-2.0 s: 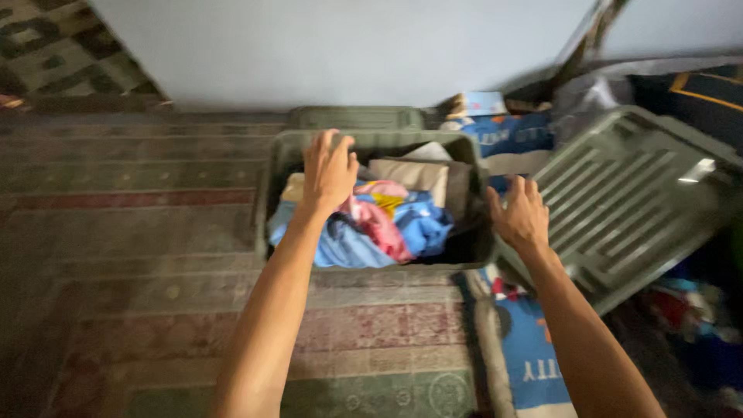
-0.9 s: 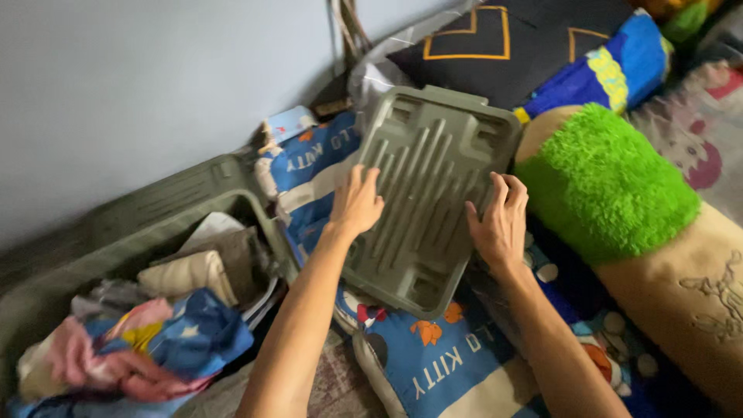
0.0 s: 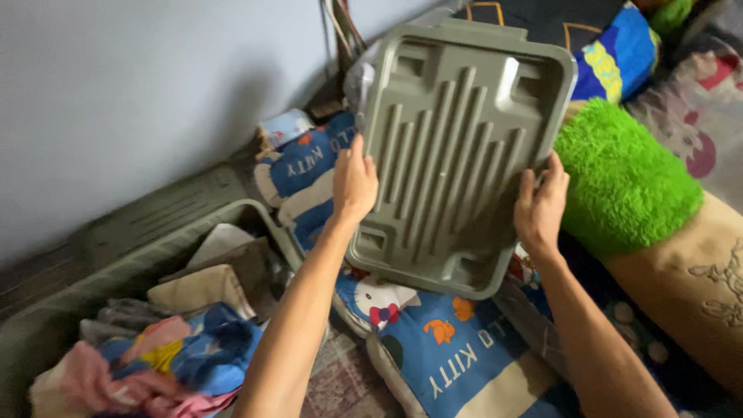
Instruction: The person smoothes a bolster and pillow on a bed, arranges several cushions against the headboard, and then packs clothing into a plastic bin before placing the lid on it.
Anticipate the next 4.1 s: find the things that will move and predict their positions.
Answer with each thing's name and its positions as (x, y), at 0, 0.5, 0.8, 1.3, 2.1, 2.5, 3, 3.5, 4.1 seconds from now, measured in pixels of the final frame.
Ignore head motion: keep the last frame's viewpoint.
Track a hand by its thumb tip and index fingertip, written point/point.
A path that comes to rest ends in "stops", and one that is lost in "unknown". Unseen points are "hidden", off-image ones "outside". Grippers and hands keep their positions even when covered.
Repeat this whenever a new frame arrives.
olive green ribbed plastic lid: (455, 160) (378, 173) (279, 213) (209, 267) (160, 376) (155, 356) (141, 348) (141, 362) (142, 374)
left hand: (367, 158)/(358, 136) (289, 160)/(274, 134) (179, 209)/(157, 189) (88, 275)/(73, 262) (72, 332)/(74, 316) (75, 300)/(71, 281) (68, 344)/(51, 328) outside outside
right hand: (528, 174)/(549, 152) (465, 162)/(476, 142) (368, 180)/(382, 162) (302, 198)/(309, 185) (220, 250)/(224, 216) (231, 243)/(248, 227) (231, 254)/(260, 231) (252, 259)/(254, 231) (244, 266)/(271, 233)

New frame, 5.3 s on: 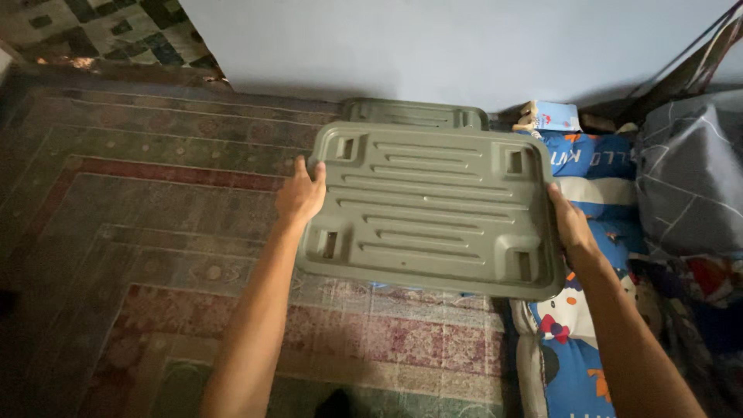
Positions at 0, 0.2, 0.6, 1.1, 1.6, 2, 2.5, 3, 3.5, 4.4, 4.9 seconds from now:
olive green ribbed plastic lid: (431, 207) (433, 200) (429, 203) (428, 202) (432, 172) (432, 120) (425, 105) (424, 99) (431, 96) (395, 82) (395, 82)
olive green plastic storage bin: (430, 230) (430, 220) (426, 223) (427, 222) (430, 187) (430, 124) (424, 100) (423, 107) (427, 114) (517, 110) (517, 110)
left hand: (321, 165)/(298, 159) (321, 164)/(292, 165) (317, 163)/(299, 177) (317, 163)/(299, 175) (316, 120)/(297, 137) (316, 70)/(297, 89) (320, 53)/(300, 70) (326, 51)/(307, 69) (339, 50)/(317, 41) (484, 116)/(481, 85) (602, 165)/(613, 135)
right hand: (556, 186)/(541, 198) (554, 181)/(544, 198) (546, 185)/(541, 206) (545, 184)/(537, 201) (556, 149)/(543, 171) (551, 85)/(543, 111) (534, 59)/(531, 87) (530, 52)/(529, 73) (536, 49)/(553, 52) (553, 144)/(578, 109) (691, 227)/(742, 193)

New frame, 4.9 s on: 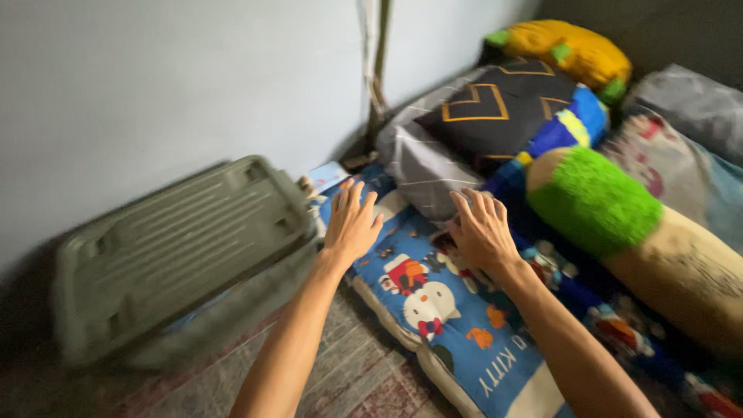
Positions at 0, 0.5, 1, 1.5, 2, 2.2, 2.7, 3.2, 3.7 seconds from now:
left hand: (381, 216)/(372, 194) (469, 227)/(468, 204) (611, 241)/(616, 209) (659, 238)/(650, 209) (633, 190)/(626, 164) (607, 201)/(602, 175) (480, 175)/(479, 147) (485, 169)/(483, 140) (501, 164)/(503, 138)
right hand: (450, 227)/(455, 194) (568, 250)/(585, 218) (731, 272)/outside (739, 280)/outside (735, 239)/outside (637, 234)/(665, 214) (517, 165)/(529, 133) (498, 167)/(515, 144) (528, 170)/(543, 147)

